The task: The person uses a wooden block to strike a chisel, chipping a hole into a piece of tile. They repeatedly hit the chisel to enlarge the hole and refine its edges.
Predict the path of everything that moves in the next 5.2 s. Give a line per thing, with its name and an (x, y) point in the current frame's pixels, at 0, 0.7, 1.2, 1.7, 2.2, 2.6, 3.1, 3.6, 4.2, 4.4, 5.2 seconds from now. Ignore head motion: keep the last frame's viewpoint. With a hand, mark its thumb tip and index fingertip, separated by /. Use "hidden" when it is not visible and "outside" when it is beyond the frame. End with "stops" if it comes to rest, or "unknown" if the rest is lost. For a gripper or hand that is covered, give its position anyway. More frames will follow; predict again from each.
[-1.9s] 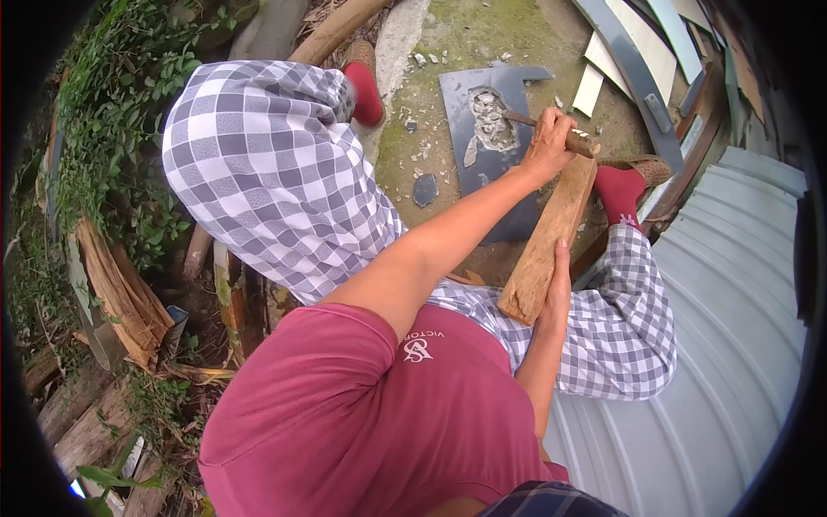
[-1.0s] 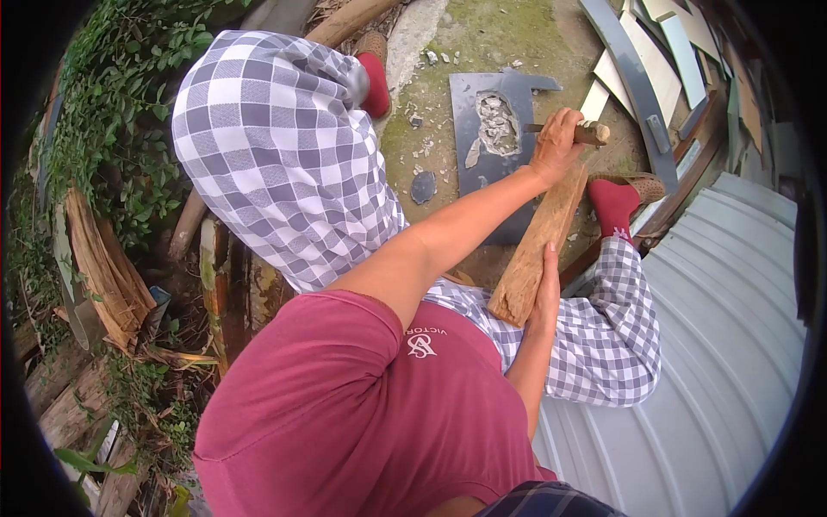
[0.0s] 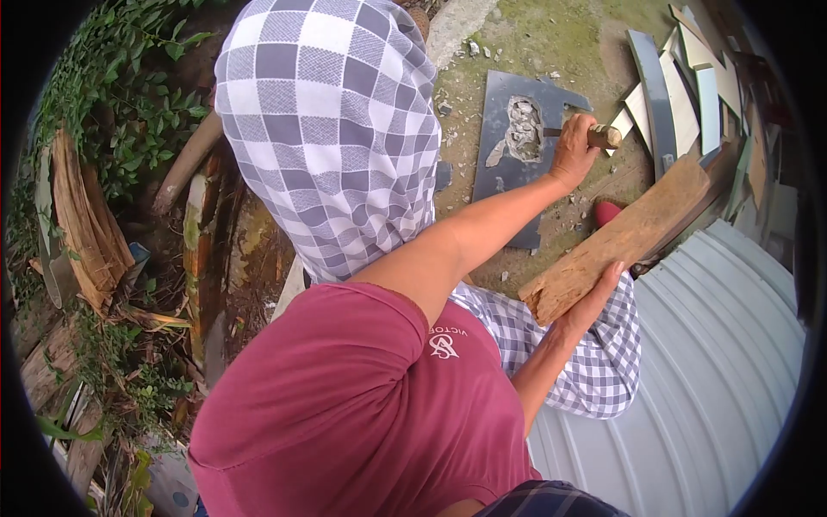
long wooden block: (620, 240) (628, 186) (594, 187) (591, 185) (603, 183) (636, 190) (608, 236) (604, 238) (627, 262) (627, 264) (621, 259)
wooden-handled chisel: (581, 134) (576, 130) (573, 127) (574, 131) (577, 132) (577, 134) (576, 130) (526, 65) (572, 93) (576, 93) (552, 50)
dark gray tile with a hole: (517, 160) (517, 160) (517, 160) (517, 160) (517, 160) (517, 160) (517, 160) (517, 160) (513, 171) (518, 173) (555, 170)
left hand: (595, 145)/(591, 123) (592, 141)/(585, 119) (588, 137)/(578, 114) (590, 141)/(583, 119) (594, 139)/(584, 113) (590, 141)/(581, 118) (589, 134)/(578, 115) (549, 71)/(537, 70) (583, 108)/(583, 93) (587, 108)/(586, 92) (577, 62)/(578, 45)
right hand: (612, 261)/(598, 242) (620, 219)/(606, 200) (615, 222)/(606, 204) (602, 223)/(607, 208) (611, 214)/(613, 203) (625, 226)/(622, 209) (616, 247)/(602, 235) (611, 251)/(595, 239) (633, 281)/(615, 259) (637, 282)/(616, 260) (638, 276)/(616, 251)

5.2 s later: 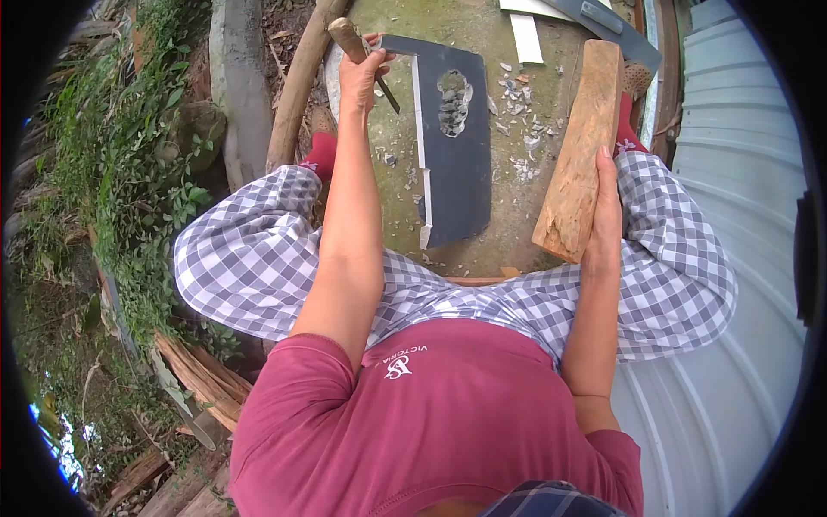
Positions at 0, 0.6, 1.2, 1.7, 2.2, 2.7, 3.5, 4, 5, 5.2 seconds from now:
long wooden block: (581, 151) (569, 152) (563, 149) (563, 147) (569, 148) (565, 150) (558, 150) (532, 138) (435, 87) (410, 66)
wooden-handled chisel: (366, 65) (378, 137) (428, 165) (400, 76) (419, 83) (421, 90) (416, 90) (404, 97) stops
dark gray tile with a hole: (454, 140) (440, 145) (469, 146) (492, 149) stops
left hand: (386, 50)/(378, 36) (393, 120)/(388, 123) (439, 157)/(431, 162) (420, 57)/(401, 62) (440, 80)/(422, 72) (438, 77)/(414, 75) (432, 77)/(398, 75) (414, 80)/(391, 80) (414, 84)/(398, 89) (417, 84)/(400, 89)
right hand: (607, 150)/(578, 147) (588, 146)/(564, 148) (578, 144)/(559, 148) (582, 143)/(558, 147) (587, 143)/(563, 147) (585, 144)/(560, 148) (574, 142)/(554, 149) (533, 146)/(541, 137) (413, 108)/(460, 72) (384, 87)/(429, 46)

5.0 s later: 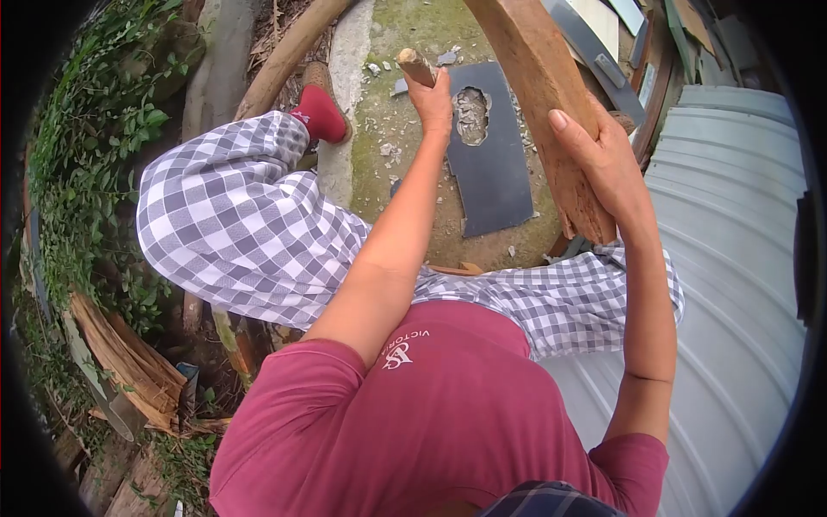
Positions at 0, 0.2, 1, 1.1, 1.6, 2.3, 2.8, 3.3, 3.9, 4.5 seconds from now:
long wooden block: (549, 97) (557, 76) (576, 113) (580, 133) (587, 138) (470, 11) (605, 81) (607, 150) (585, 129) (518, 80)
wooden-handled chisel: (426, 80) (432, 82) (419, 84) (415, 82) (425, 80) (444, 87) (418, 66) (424, 86) (433, 86) (440, 90)
left hand: (447, 68)/(427, 66) (450, 69)/(430, 67) (429, 68)/(407, 64) (422, 66)/(399, 63) (435, 68)/(405, 60) (459, 76)/(427, 66) (430, 54)/(403, 49) (438, 71)/(403, 62) (454, 76)/(407, 67) (460, 77)/(424, 66)
right hand: (553, 112)/(555, 89) (561, 89)/(557, 61) (583, 146)/(583, 121) (586, 165)/(585, 147) (589, 166)/(585, 154) (515, 81)/(517, 20) (599, 94)/(596, 65) (612, 177)/(607, 164) (594, 159)/(599, 134) (542, 133)/(542, 86)

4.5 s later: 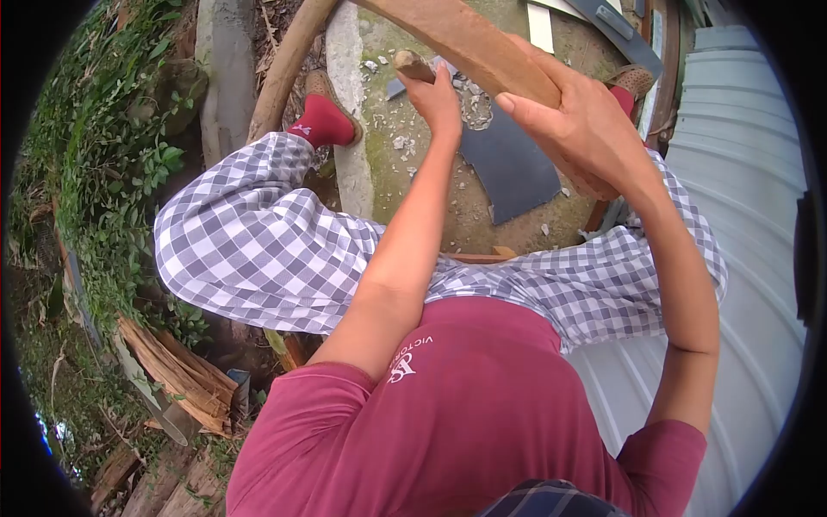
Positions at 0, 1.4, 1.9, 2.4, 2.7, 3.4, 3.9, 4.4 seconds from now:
long wooden block: (478, 52) (600, 123) (508, 59) (592, 106) (584, 105) (468, 64) (495, 60) (597, 111)
wooden-handled chisel: (428, 78) (441, 82) (449, 83) (439, 80) (443, 79) (448, 102) (438, 96) (428, 111)
left hand: (444, 60)/(406, 57) (460, 71)/(409, 65) (471, 72)/(434, 61) (460, 71)/(412, 57) (464, 73)/(419, 60) (469, 89)/(432, 76) (453, 82)/(422, 77) (438, 97)/(402, 96)
right hand: (514, 106)/(514, 51) (609, 136)/(604, 112) (537, 115)/(540, 63) (597, 121)/(596, 94) (589, 124)/(591, 93) (518, 120)/(506, 58) (544, 143)/(541, 78) (600, 128)/(597, 107)

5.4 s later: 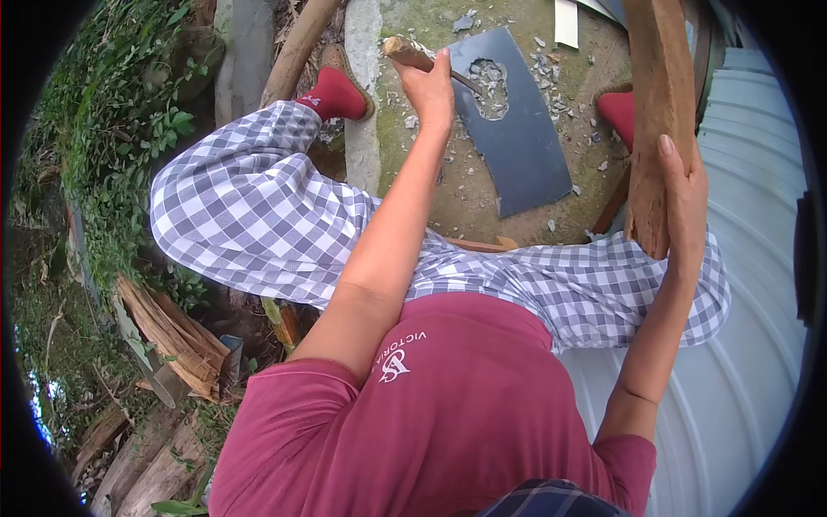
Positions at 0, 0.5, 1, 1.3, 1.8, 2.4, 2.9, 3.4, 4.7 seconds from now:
long wooden block: (662, 103) (652, 129) (646, 124) (641, 124) (640, 124) (639, 124) (639, 117) (634, 114) outside
wooden-handled chisel: (430, 67) (465, 84) (460, 80) (456, 79) (480, 85) (476, 76) (482, 61) (476, 37) (518, 39)
left hand: (441, 52)/(409, 51) (485, 75)/(456, 63) (482, 76)/(455, 62) (479, 73)/(457, 65) (500, 86)/(480, 71) (496, 70)/(470, 58) (501, 58)/(470, 48) (498, 33)/(464, 26) (542, 32)/(519, 15)
right hand: (661, 134)/(664, 117) (655, 148)/(652, 130) (647, 143)/(646, 127) (644, 143)/(643, 126) (642, 143)/(641, 126) (642, 142)/(640, 126) (640, 139)/(641, 122) (634, 136)/(639, 118) (635, 20)/(653, 22)

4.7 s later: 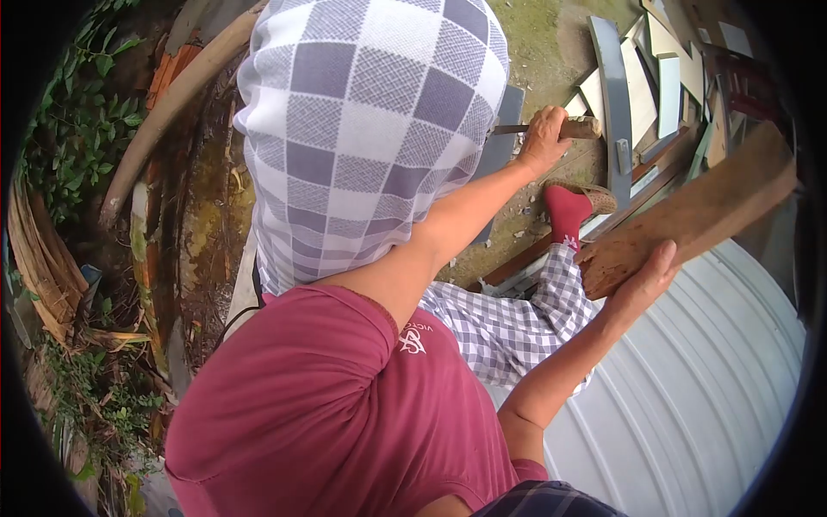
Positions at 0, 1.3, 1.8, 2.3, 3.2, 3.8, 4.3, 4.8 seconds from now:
long wooden block: (691, 216) (589, 209) (570, 207) (624, 253) (642, 263) (673, 255) (657, 262) (604, 265)
wooden-handled chisel: (545, 128) (546, 135) (533, 139) (551, 148) (543, 143) (545, 147) (556, 152) (538, 152)
left hand: (566, 137)/(563, 116) (565, 147)/(564, 125) (554, 143)/(556, 124) (570, 163)/(574, 141) (563, 154)/(562, 132) (563, 157)/(565, 138) (571, 167)/(579, 149) (561, 163)/(560, 141)
right hand: (661, 235)/(660, 221) (598, 230)/(591, 217) (582, 222)/(574, 208) (623, 275)/(610, 256) (634, 287)/(622, 264) (640, 263)/(631, 242) (644, 287)/(633, 261) (601, 286)/(589, 266)

